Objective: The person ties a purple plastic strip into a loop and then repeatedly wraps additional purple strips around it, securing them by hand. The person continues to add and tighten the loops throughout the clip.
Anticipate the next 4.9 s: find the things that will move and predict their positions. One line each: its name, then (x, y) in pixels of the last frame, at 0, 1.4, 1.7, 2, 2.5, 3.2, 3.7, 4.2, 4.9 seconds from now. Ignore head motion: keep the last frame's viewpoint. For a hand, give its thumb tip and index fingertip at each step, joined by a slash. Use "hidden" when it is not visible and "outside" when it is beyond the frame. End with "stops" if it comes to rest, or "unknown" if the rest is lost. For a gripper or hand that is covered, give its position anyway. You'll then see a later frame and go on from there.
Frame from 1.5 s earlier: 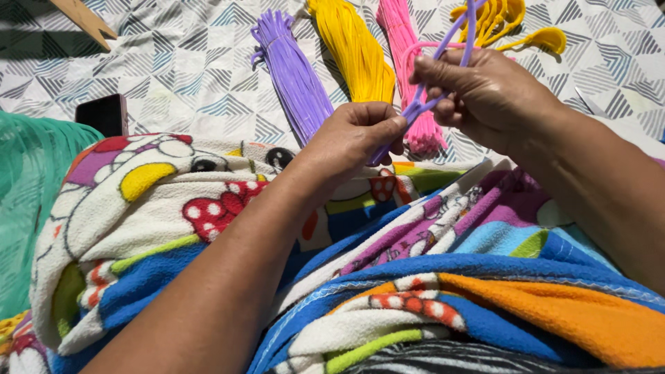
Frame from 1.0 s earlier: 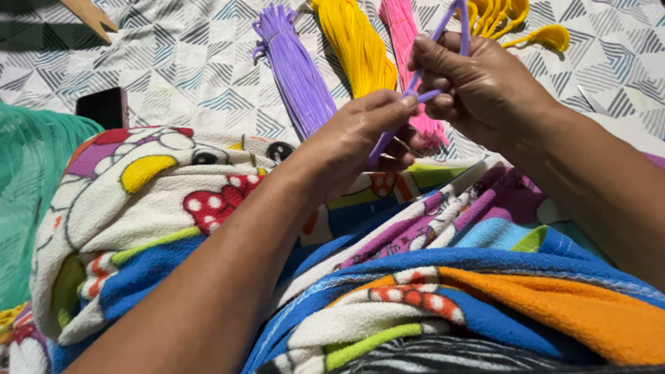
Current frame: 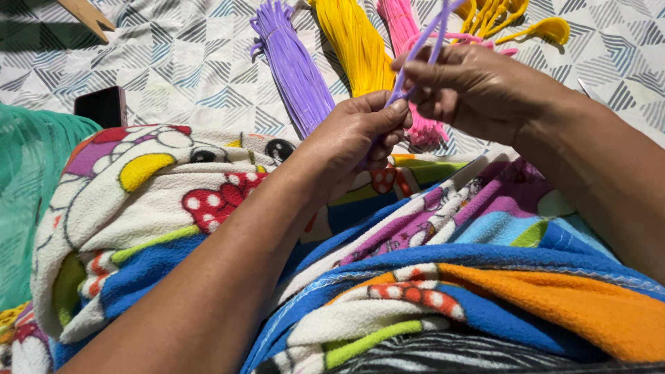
purple pipe cleaner piece with folded strands: (398, 96) (395, 83) (393, 89) (403, 78) (404, 83) (399, 89) (398, 92) stops
left hand: (408, 106)/(408, 119) (389, 97)/(395, 121) (395, 97)/(402, 125) (397, 94)/(404, 121) (403, 93)/(407, 119) (387, 93)/(392, 109) (390, 110)/(395, 119) (386, 108)/(387, 130) (384, 93)/(389, 106)
right hand: (414, 61)/(415, 77) (402, 84)/(395, 97) (400, 75)/(394, 83) (400, 72)/(399, 81) (400, 69)/(404, 83) (408, 89)/(390, 84) (402, 96)/(394, 95) (398, 95)/(389, 95) (413, 88)/(400, 74)

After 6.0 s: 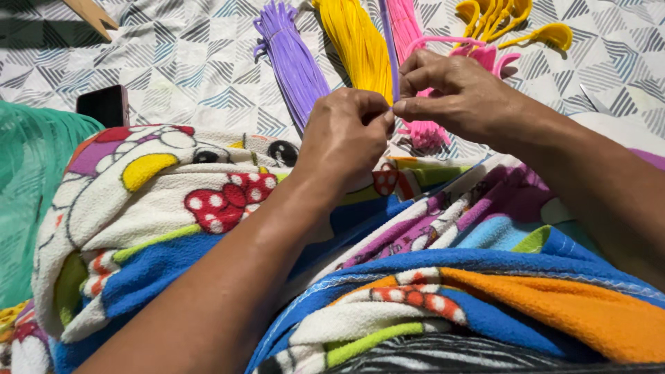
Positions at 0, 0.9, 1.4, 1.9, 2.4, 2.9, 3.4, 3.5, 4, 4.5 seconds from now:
purple pipe cleaner piece with folded strands: (395, 91) (397, 118) (409, 88) (416, 87) (408, 104) (434, 100) (444, 94) (445, 94) (436, 91) (435, 84)
left hand: (389, 115)/(384, 114) (389, 105)/(379, 105) (391, 63)/(385, 68) (394, 46)/(396, 60) (392, 68)/(398, 76) (423, 78)/(423, 94) (429, 75)/(433, 88) (426, 72)/(434, 85) (428, 65)/(430, 80) (435, 83)/(440, 86)
right hand: (396, 113)/(403, 109) (395, 97)/(397, 88) (413, 54)/(404, 61) (425, 60)/(412, 66) (414, 89)/(405, 102) (452, 89)/(420, 94) (467, 80)/(426, 84) (467, 80)/(429, 89) (449, 75)/(414, 78) (456, 66)/(423, 70)

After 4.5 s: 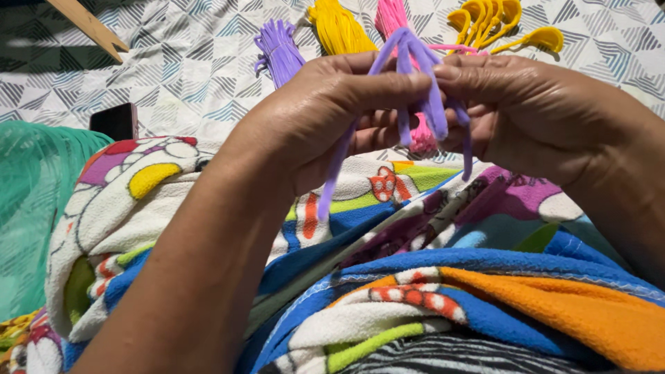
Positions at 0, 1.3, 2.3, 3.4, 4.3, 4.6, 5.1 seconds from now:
purple pipe cleaner piece with folded strands: (424, 83) (400, 85) (386, 84) (375, 79) (376, 77) (373, 64) (384, 80)
left hand: (420, 82)/(427, 85) (405, 25)/(387, 65) (367, 51)/(380, 70) (351, 53)/(360, 66) (352, 50)/(360, 66) (349, 42)/(358, 54) (362, 63)/(368, 75)
right hand: (445, 65)/(414, 70) (406, 109)/(414, 105) (423, 106)/(419, 99) (435, 84)/(421, 97) (423, 92)/(419, 100) (434, 79)/(444, 90) (437, 56)/(417, 77)

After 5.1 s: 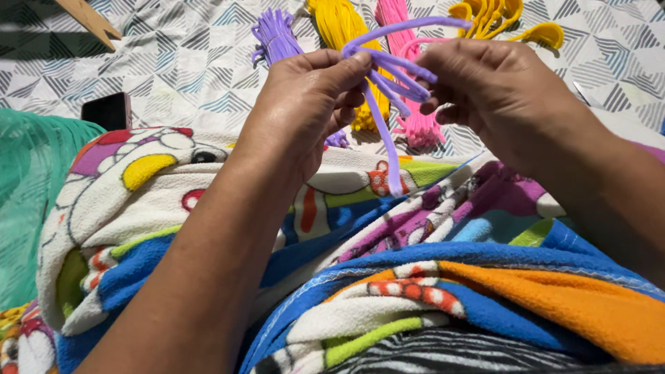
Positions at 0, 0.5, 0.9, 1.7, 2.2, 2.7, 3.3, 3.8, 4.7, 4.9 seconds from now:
purple pipe cleaner piece with folded strands: (387, 75) (393, 84) (399, 76) (428, 45) (429, 62) (428, 78) (422, 103) (435, 118) (412, 95) (417, 102)
left hand: (365, 57)/(371, 69) (365, 59)/(370, 68) (369, 56)/(371, 55) (388, 63)/(398, 67) (410, 92)/(418, 107) (417, 96)/(423, 118) (412, 100)/(426, 127) (448, 157)/(450, 181) (423, 117)/(434, 140) (401, 100)/(423, 131)
right hand: (442, 50)/(421, 72) (435, 73)/(420, 83) (452, 52)/(437, 82) (436, 35)/(389, 44) (421, 60)/(390, 83) (430, 47)/(399, 75) (423, 68)/(389, 90) (430, 54)/(392, 101) (415, 85)/(409, 121) (422, 79)/(406, 108)

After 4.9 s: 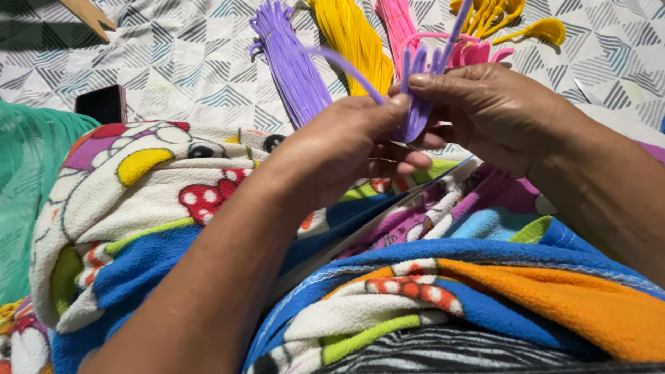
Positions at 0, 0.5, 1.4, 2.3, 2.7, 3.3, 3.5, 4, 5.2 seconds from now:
purple pipe cleaner piece with folded strands: (418, 99) (417, 92) (424, 86) (426, 85) (426, 89) (404, 93) (406, 97) (430, 113) (431, 99)
left hand: (401, 97)/(423, 128) (394, 103)/(398, 112) (409, 111)/(410, 114) (401, 105)/(400, 111) (405, 111)/(407, 120) (405, 120)/(412, 147) (405, 120)/(413, 151) (423, 130)/(430, 156) (418, 118)/(421, 153)
right hand: (422, 76)/(406, 105) (426, 74)/(410, 96) (423, 84)/(413, 91) (419, 91)/(411, 106) (416, 96)/(407, 108) (422, 90)/(406, 98) (417, 96)/(407, 108) (408, 94)/(400, 113) (422, 65)/(425, 79)

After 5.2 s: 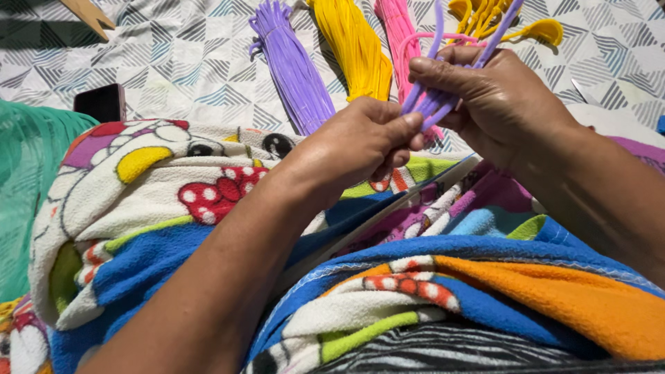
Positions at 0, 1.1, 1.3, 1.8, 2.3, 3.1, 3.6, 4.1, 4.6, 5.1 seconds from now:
purple pipe cleaner piece with folded strands: (434, 93) (433, 87) (433, 85) (408, 66) (419, 74) (430, 75) (431, 69) (434, 61) (438, 72) (439, 74)
left hand: (421, 113)/(423, 148) (418, 104)/(424, 139) (431, 111)/(432, 144) (405, 92)/(417, 124) (417, 107)/(426, 138) (413, 101)/(425, 133) (414, 96)/(409, 111) (411, 77)/(413, 95) (411, 87)/(408, 97) (411, 78)/(408, 100)
right hand: (425, 58)/(428, 73) (436, 42)/(423, 78) (435, 38)/(416, 80) (418, 79)/(405, 111) (426, 67)/(405, 99) (433, 43)/(419, 52) (443, 38)/(430, 48) (450, 32)/(439, 42) (445, 36)/(444, 45) (441, 32)/(434, 44)

